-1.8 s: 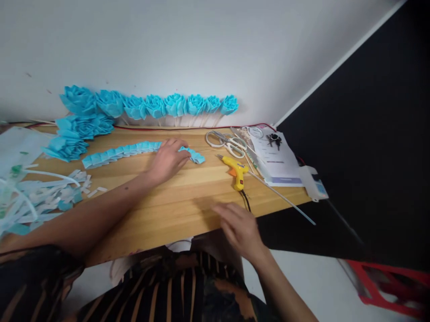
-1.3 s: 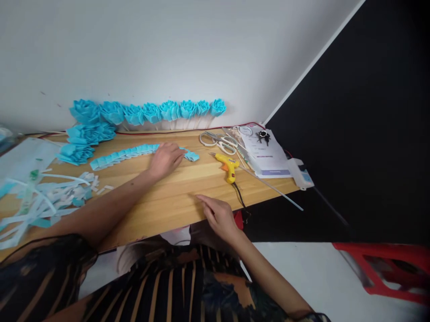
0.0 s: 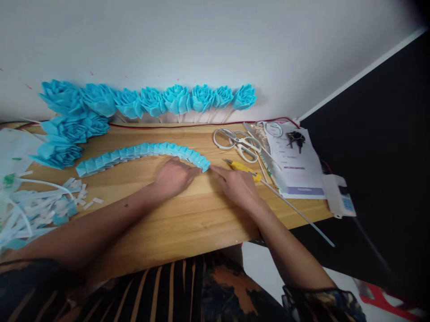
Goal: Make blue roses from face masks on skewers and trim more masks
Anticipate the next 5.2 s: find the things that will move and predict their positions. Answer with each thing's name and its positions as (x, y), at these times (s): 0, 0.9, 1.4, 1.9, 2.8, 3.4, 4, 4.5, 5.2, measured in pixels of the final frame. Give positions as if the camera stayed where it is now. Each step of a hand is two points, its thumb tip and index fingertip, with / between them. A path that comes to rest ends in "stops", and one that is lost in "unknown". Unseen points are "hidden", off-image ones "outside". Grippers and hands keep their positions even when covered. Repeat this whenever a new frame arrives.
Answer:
left hand: (189, 173)/(196, 173) (187, 170)/(193, 173) (189, 170)/(195, 173) (191, 170)/(197, 172) (190, 173)/(193, 177) (190, 171)/(198, 172) (190, 171)/(196, 171) (189, 167)/(198, 164) (190, 170)/(195, 171)
right hand: (221, 175)/(210, 166) (212, 163)/(204, 161) (215, 158)/(209, 152) (219, 170)/(211, 165) (223, 168)/(212, 162) (217, 171)/(208, 169) (219, 164)/(210, 160) (211, 161)/(205, 163) (209, 159)/(203, 161)

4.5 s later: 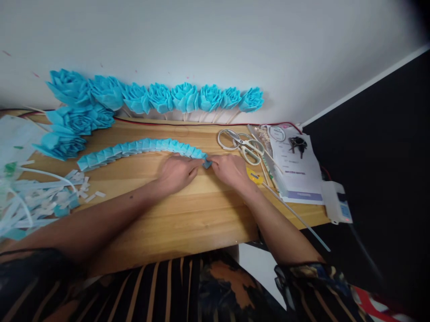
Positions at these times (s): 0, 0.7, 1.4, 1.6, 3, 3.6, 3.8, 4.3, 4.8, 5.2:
blue folded mask petal strip: (145, 145) (144, 145) (144, 146) (144, 145) (149, 147) (143, 155) (143, 155) (144, 151) (158, 162) (170, 172)
wooden skewer: hidden hidden hidden hidden hidden (231, 161) (198, 172) (34, 197) (60, 181) (102, 139)
left hand: (193, 166)/(201, 163) (194, 168)/(198, 170) (194, 169)/(199, 169) (192, 170)/(197, 171) (199, 166)/(193, 172) (221, 186)/(230, 176) (210, 193)/(221, 194) (55, 183)/(65, 201) (82, 177)/(103, 171) (124, 141)/(132, 142)
right hand: (215, 160)/(208, 162) (213, 158)/(207, 160) (218, 169)/(210, 168) (217, 190)/(204, 183) (282, 169)/(279, 163) (228, 207)/(225, 203) (205, 214)/(202, 214) (198, 166)/(197, 143) (204, 191)/(200, 173) (193, 216)/(193, 193)

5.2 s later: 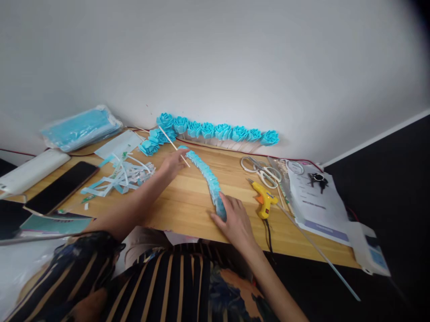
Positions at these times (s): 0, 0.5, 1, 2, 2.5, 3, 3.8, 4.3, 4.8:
left hand: (185, 150)/(187, 152) (180, 154)/(185, 159) (173, 156)/(179, 158) (176, 157)/(181, 161) (172, 156)/(173, 158) (175, 159)/(177, 158) (174, 160)/(175, 160) (175, 162)/(179, 161) (178, 162)/(181, 162)

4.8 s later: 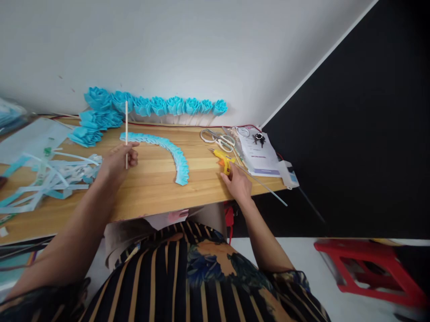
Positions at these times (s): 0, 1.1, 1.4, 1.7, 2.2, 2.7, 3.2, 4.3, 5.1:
blue folded mask petal strip: (171, 147) (171, 147) (171, 147) (171, 147) (171, 147) (172, 149) (172, 156) stops
wooden skewer: (126, 135) (137, 138) (140, 142) (148, 144) (122, 143) (114, 133) (125, 113) (99, 127) (106, 145)
white-handled scissors: (222, 140) (222, 140) (233, 141) (243, 151) stops
left hand: (134, 145)/(138, 144) (141, 147)/(145, 151) (144, 152)/(150, 158) (150, 155)/(156, 158) (135, 149)/(140, 151) (125, 135)/(127, 136) (139, 126)/(140, 128) (103, 146)/(99, 155) (101, 154)/(96, 151)
right hand: (223, 173)/(230, 163) (228, 145)/(225, 136) (238, 147)/(237, 135) (246, 150)/(247, 143) (199, 145)/(193, 140) (164, 134)/(160, 132) (186, 125)/(176, 132) (171, 132)/(171, 146) (177, 140)/(175, 142)

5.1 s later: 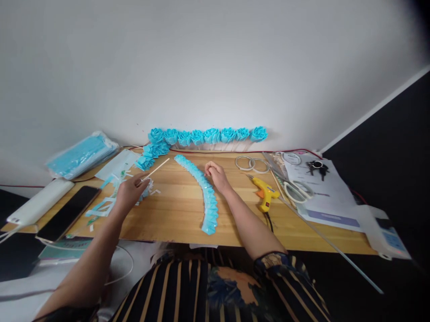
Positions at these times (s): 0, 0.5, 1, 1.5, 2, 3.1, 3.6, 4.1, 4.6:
wooden skewer: (155, 171) (195, 161) (205, 159) (189, 148) (159, 146) (181, 155) (192, 157) (195, 164) (193, 161)
left hand: (150, 179)/(148, 175) (196, 173)/(193, 171) (204, 171)/(195, 173) (193, 163)/(188, 166) (164, 156)/(167, 162) (171, 161)/(169, 153) (176, 165)/(177, 164) (180, 168)/(180, 171) (178, 167)/(178, 170)
right hand: (209, 169)/(206, 172) (199, 168)/(197, 161) (197, 171)/(196, 163) (210, 159)/(202, 156) (193, 157)/(190, 157) (200, 158)/(197, 152) (222, 200)/(216, 194) (202, 229)/(201, 223) (217, 190)/(212, 186)

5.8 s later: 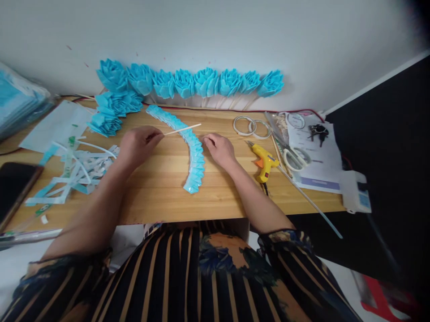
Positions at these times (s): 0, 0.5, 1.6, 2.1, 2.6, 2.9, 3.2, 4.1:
wooden skewer: (181, 130) (178, 129) (175, 120) (179, 121) (183, 125) (183, 124) (183, 125) (186, 130)
thin white tape roll: (244, 125) (244, 125) (244, 125) (244, 125) (244, 125) (243, 124) (257, 130) (246, 127)
thin white tape roll: (260, 129) (260, 129) (260, 129) (260, 129) (259, 129) (249, 121) (260, 123) (247, 121)
left hand: (161, 136)/(162, 140) (159, 135)/(159, 136) (157, 130)/(155, 128) (160, 132)/(157, 132) (164, 134)/(164, 134) (164, 134)/(163, 134) (163, 134)/(163, 136) (166, 137)/(165, 140)
right hand: (206, 139)/(201, 141) (213, 141)/(203, 135) (210, 140)/(205, 130) (209, 140)/(204, 129) (265, 126)/(257, 121) (248, 136)/(242, 134) (261, 132)/(258, 132) (249, 131)/(248, 126)

